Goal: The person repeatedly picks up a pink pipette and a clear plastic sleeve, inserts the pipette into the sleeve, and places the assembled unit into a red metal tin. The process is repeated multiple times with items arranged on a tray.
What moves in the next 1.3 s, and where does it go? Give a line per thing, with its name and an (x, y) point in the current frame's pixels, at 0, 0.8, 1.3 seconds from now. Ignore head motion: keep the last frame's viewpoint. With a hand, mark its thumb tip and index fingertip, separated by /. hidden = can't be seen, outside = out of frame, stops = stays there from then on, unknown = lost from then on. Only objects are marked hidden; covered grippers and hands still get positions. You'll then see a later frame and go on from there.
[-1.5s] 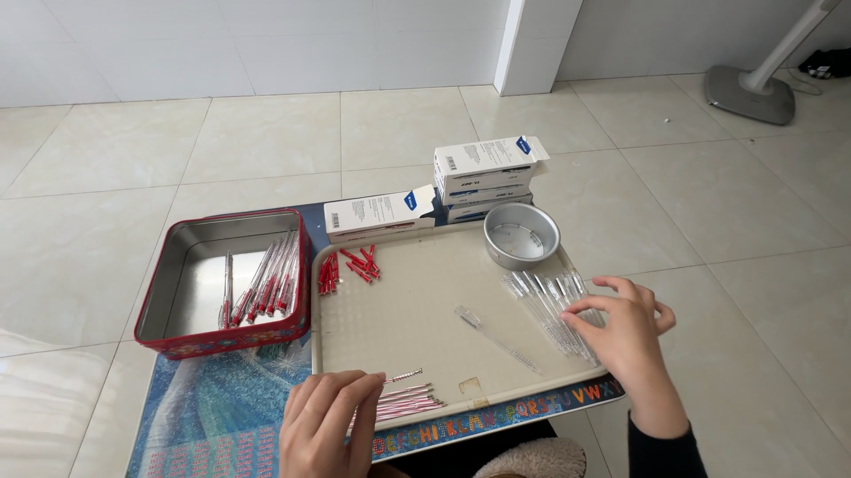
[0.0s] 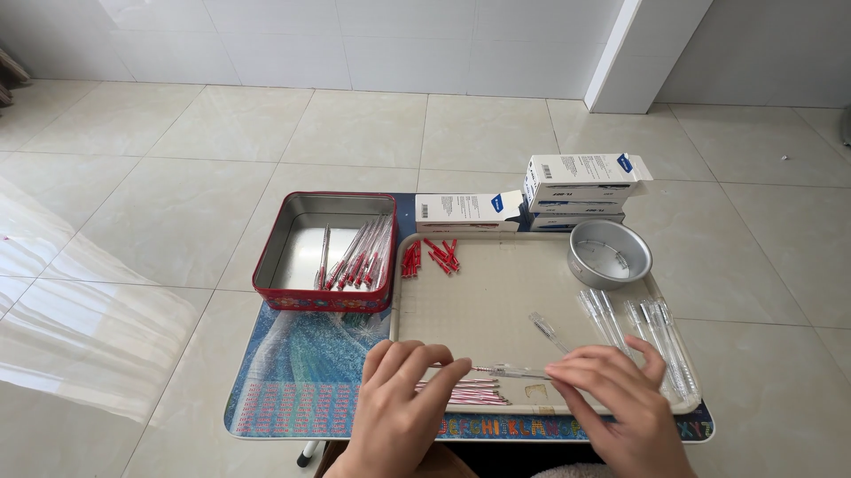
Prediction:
thin pink pipette: (459, 372) (532, 320) (530, 321)
clear plastic sleeve: (535, 373) (537, 324) (536, 325)
left hand: (445, 366)/(465, 365) (460, 274)/(442, 261) (438, 272)/(432, 264)
right hand: (552, 390)/(547, 376) (523, 322)/(521, 307) (525, 322)/(521, 308)

